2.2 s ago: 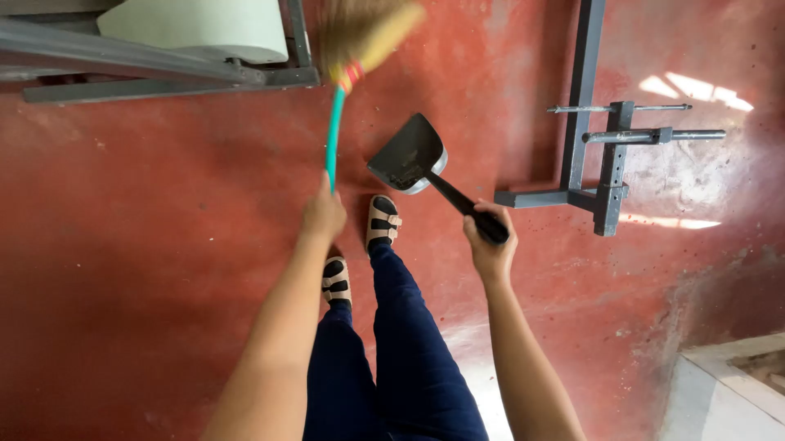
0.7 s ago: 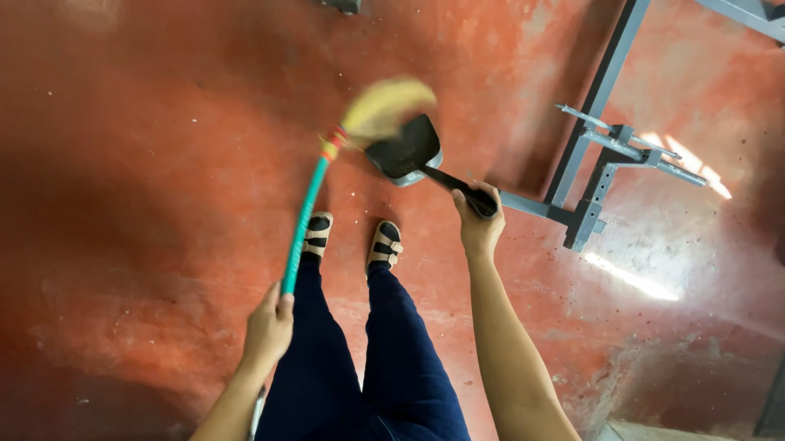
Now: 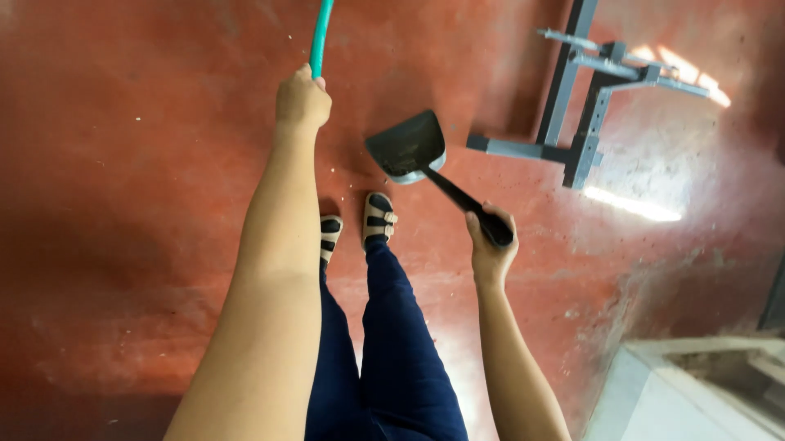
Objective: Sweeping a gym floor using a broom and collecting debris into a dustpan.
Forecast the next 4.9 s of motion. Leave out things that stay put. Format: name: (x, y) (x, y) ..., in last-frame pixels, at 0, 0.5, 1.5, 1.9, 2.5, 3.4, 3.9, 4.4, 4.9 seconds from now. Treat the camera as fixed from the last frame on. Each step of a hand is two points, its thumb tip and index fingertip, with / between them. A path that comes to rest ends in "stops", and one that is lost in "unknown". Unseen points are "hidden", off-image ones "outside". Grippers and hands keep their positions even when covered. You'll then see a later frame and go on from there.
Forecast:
straw broom with teal handle: (323, 25) (255, 132) (429, 332) (537, 360) outside outside outside outside outside
black long-handled dustpan: (415, 154) (421, 190) (493, 309) (540, 366) (781, 405) outside outside outside outside
left hand: (322, 81)/(311, 67) (111, 310)/(114, 292) outside/(325, 438) outside/(321, 440) (621, 397)/(599, 370) outside outside outside outside
right hand: (468, 216)/(487, 210) (482, 266)/(504, 263) (507, 335)/(524, 326) (582, 424)/(595, 428) outside outside outside outside outside

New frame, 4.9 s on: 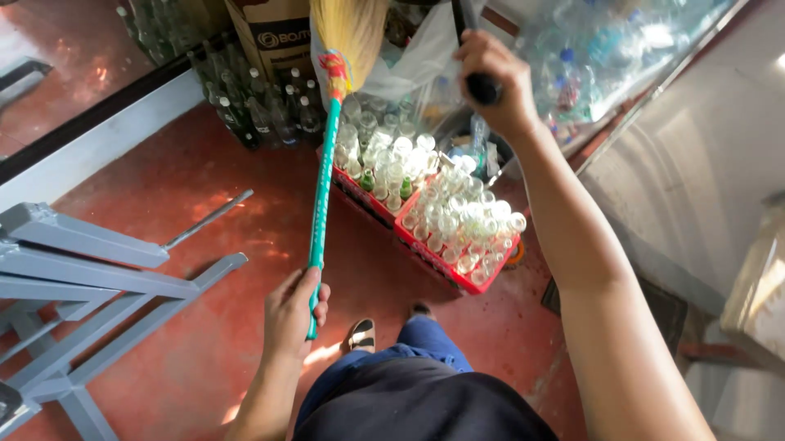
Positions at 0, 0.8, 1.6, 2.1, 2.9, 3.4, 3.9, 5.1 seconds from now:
straw broom with teal handle: (335, 108) (394, 49) (400, 2) (383, 2) (393, 26) (394, 14) (396, 4) (341, 426)
black long-handled dustpan: (466, 25) (429, 27) outside outside outside outside outside (295, 316)
left hand: (313, 272)/(323, 274) (403, 177)/(401, 184) (404, 59)/(406, 68) (389, 59)/(388, 68) (399, 91)/(404, 96) (414, 145)/(393, 139) (415, 149)/(394, 139) outside
right hand: (458, 81)/(466, 79) (438, 160)/(420, 134) (489, 70)/(501, 43) (480, 80)/(494, 57) (497, 50)/(510, 28) (509, 42)/(520, 15) (512, 70)/(521, 41) (382, 259)/(369, 263)

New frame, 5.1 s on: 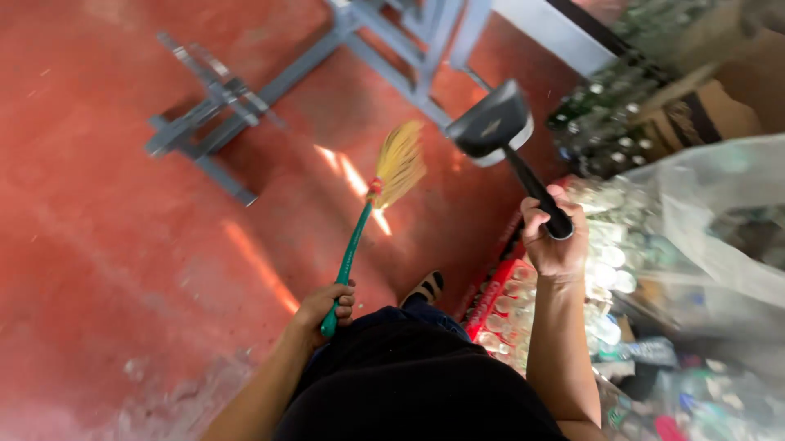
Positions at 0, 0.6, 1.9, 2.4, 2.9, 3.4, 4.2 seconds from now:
straw broom with teal handle: (370, 203) (143, 330) outside outside outside outside outside
black long-handled dustpan: (494, 130) (142, 261) outside outside outside outside outside
left hand: (352, 289)/(352, 284) (184, 372)/(182, 379) outside outside outside outside outside
right hand: (560, 201)/(555, 189) (237, 167)/(193, 184) outside outside outside outside outside

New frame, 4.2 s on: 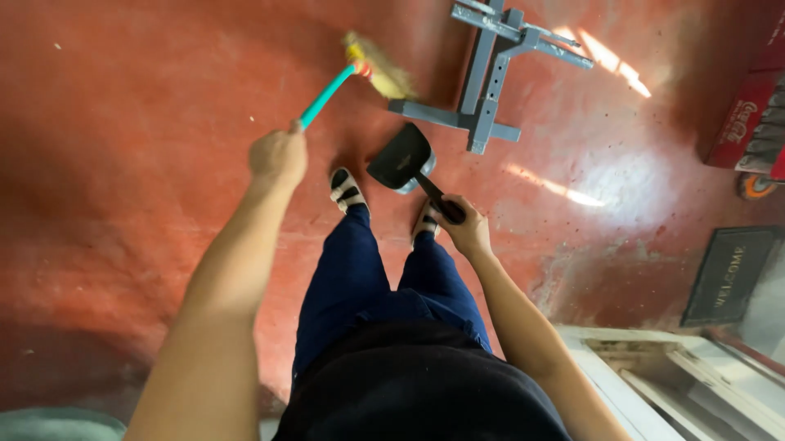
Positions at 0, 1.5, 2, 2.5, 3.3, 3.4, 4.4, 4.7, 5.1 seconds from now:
straw broom with teal handle: (352, 71) (334, 118) outside outside outside outside outside outside outside
black long-handled dustpan: (406, 163) (416, 195) (325, 52) outside outside outside outside outside outside
left hand: (296, 133)/(293, 129) (305, 258)/(294, 256) (171, 140)/(178, 146) outside outside outside outside outside outside
right hand: (432, 218)/(444, 198) (460, 212)/(472, 186) (397, 80)/(420, 58) outside outside outside outside outside outside

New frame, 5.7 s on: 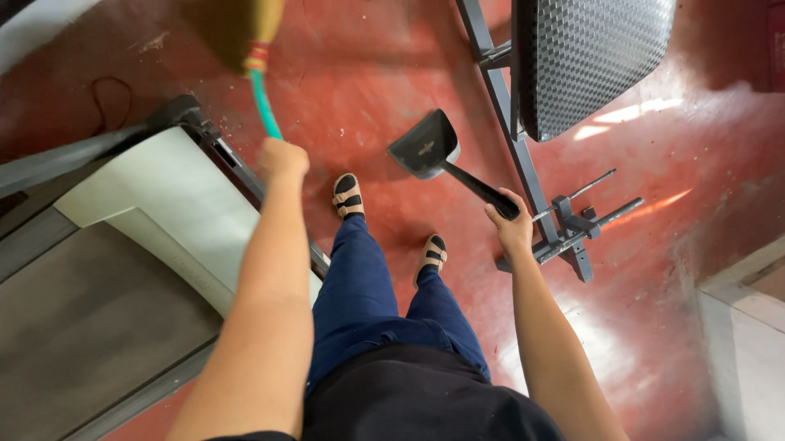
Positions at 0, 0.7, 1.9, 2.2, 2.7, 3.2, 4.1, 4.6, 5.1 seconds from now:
straw broom with teal handle: (256, 71) (427, 295) outside outside outside outside outside outside outside
black long-handled dustpan: (432, 149) (463, 236) outside outside outside outside outside outside outside
left hand: (288, 154)/(281, 149) (408, 412)/(387, 395) outside outside outside outside outside outside outside
right hand: (482, 204)/(500, 188) (503, 244)/(514, 225) outside outside outside outside outside outside outside

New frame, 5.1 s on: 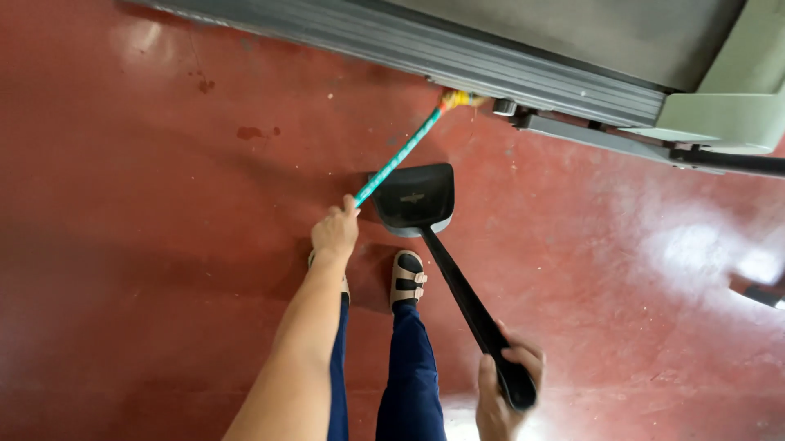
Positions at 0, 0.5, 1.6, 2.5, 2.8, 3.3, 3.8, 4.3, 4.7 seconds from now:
straw broom with teal handle: (432, 119) (324, 93) (444, 124) (388, 87) (341, 83) (297, 153) (193, 213) (92, 262) (29, 265)
black long-handled dustpan: (418, 208) (406, 209) (404, 189) (412, 179) (400, 188) (387, 236) (336, 273) (272, 281) (238, 274)
left hand: (355, 209)/(345, 199) (324, 179)/(319, 182) (375, 224)/(368, 223) (386, 125)/(379, 141) (346, 149)/(344, 163) (326, 295)/(333, 306) outside outside outside
right hand: (484, 359)/(505, 355) (493, 357)/(520, 352) (485, 335)/(508, 324) (538, 305)/(528, 290) (489, 307)/(510, 295) (477, 324)/(490, 315) (423, 343)/(434, 331) (369, 323)/(372, 311) (333, 305)/(334, 289)

